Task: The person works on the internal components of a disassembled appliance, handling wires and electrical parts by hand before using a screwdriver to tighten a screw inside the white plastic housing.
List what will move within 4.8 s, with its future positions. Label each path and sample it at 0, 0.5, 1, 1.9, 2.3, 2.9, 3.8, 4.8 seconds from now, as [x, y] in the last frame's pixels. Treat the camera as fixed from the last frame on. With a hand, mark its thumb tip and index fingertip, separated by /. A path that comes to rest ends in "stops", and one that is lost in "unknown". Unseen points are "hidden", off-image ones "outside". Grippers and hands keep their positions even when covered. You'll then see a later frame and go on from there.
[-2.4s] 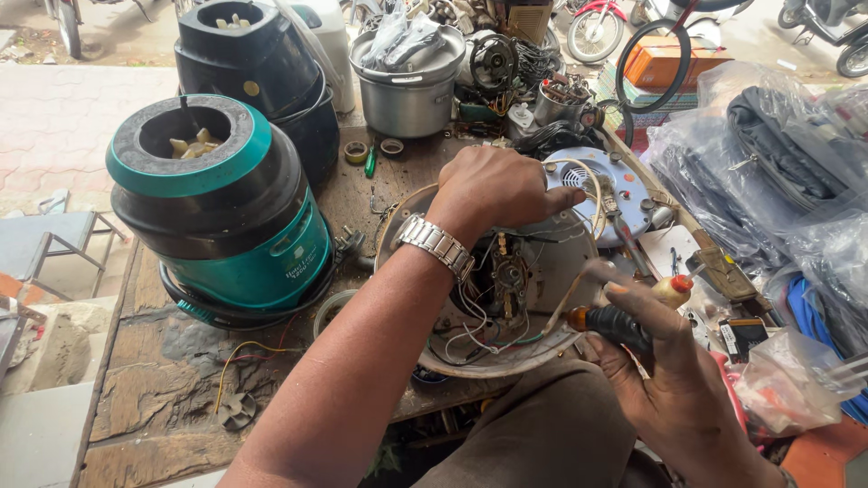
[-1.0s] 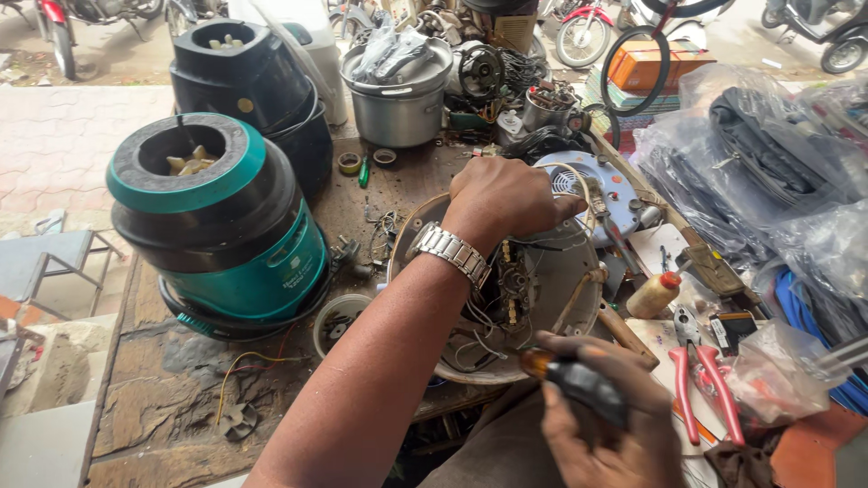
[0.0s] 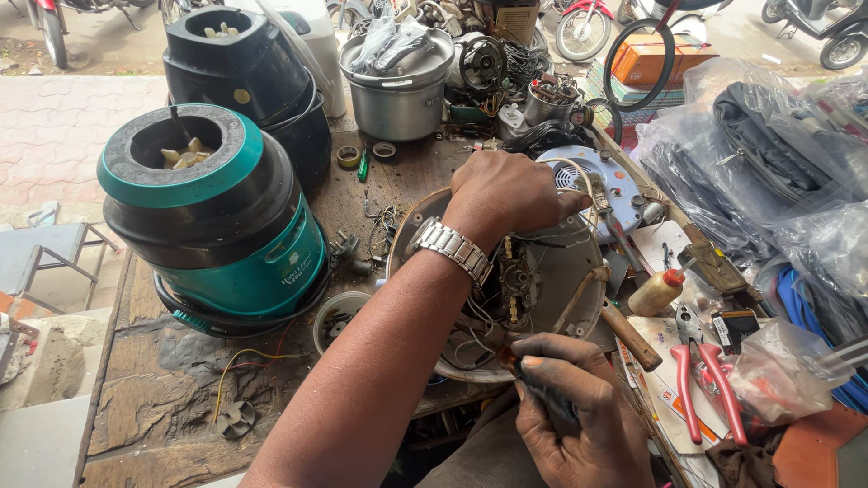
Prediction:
round white plastic appliance housing: [505, 285] [503, 281] [500, 279] [494, 273] [493, 274] [490, 269] [483, 265] [477, 272]
black-handled screwdriver: [532, 377] [514, 364] [524, 345] [506, 352] [512, 340] hidden hidden hidden
left hand: [590, 202]/[533, 204] [589, 200]/[531, 204] [587, 198]/[529, 207] [578, 195]/[523, 203] [579, 193]/[520, 203] [578, 195]/[518, 201] [579, 197]/[521, 201] [569, 194]/[509, 203]
right hand: [517, 390]/[537, 361] [511, 403]/[486, 374] [490, 357]/[532, 314] [493, 380]/[499, 336] [506, 374]/[525, 308] [480, 353]/[498, 316] [488, 331]/[479, 267] [472, 335]/[480, 264]

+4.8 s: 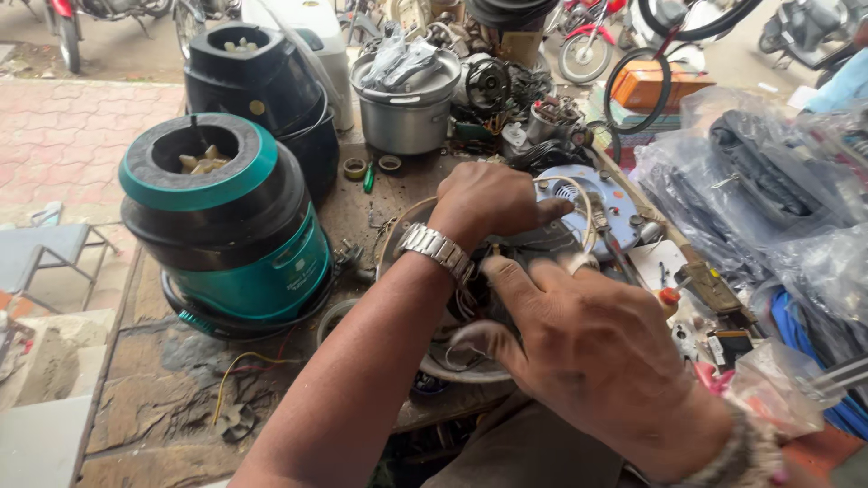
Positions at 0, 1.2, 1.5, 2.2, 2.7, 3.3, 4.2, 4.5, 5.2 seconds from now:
round white plastic appliance housing: [481, 281] [477, 293] [475, 293] [470, 295] [468, 282] [461, 267] [457, 248] [463, 241] [474, 252]
black-handled screwdriver: hidden [496, 302] [498, 299] [503, 293] [507, 288] [503, 276] [498, 259] [491, 250] [483, 276]
left hand: [572, 208]/[514, 215] [575, 205]/[514, 217] [576, 206]/[515, 217] [571, 203]/[511, 215] [553, 194]/[508, 212] [535, 178]/[498, 188] [414, 322]/[402, 253] [423, 322]/[402, 266] [432, 333]/[405, 255]
right hand: [476, 340]/[486, 272] [489, 324]/[476, 264] [483, 330]/[473, 280] [482, 330]/[465, 265] [487, 334]/[483, 297] [476, 323]/[481, 269] [486, 269]/[473, 218] [485, 280]/[480, 222] [472, 302]/[457, 225]

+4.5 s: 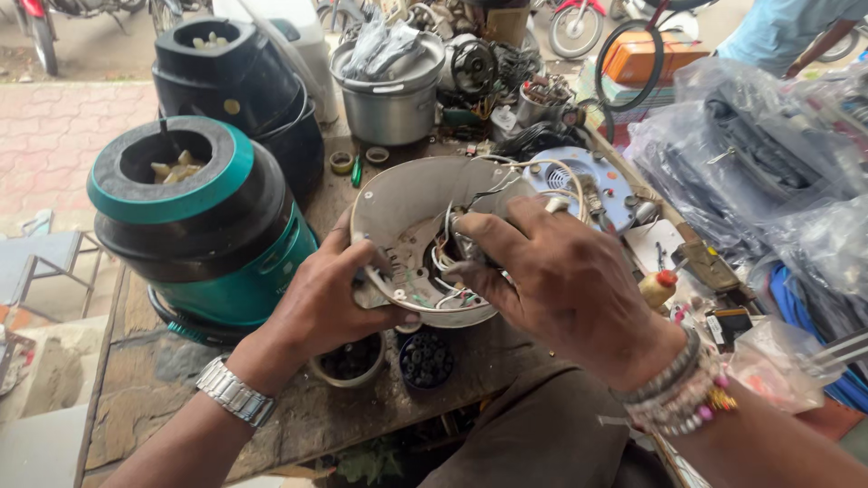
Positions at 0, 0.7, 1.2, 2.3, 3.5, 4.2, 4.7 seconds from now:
round white plastic appliance housing: [445, 240] [456, 251] [463, 261] [454, 258] stops
black-handled screwdriver: [469, 249] [461, 277] [464, 298] [448, 293] [453, 286] [463, 283] [455, 301]
left hand: [407, 324]/[383, 269] [417, 335]/[385, 258] [410, 361]/[382, 288] [409, 352]/[379, 279] [408, 354]/[380, 280] [405, 355]/[383, 279] [407, 351]/[385, 271]
right hand: [464, 281]/[456, 222] [452, 304]/[431, 226] [450, 324]/[424, 261] [444, 318]/[418, 251] [455, 301]/[489, 275] [462, 290]/[474, 258] [459, 315]/[450, 268]

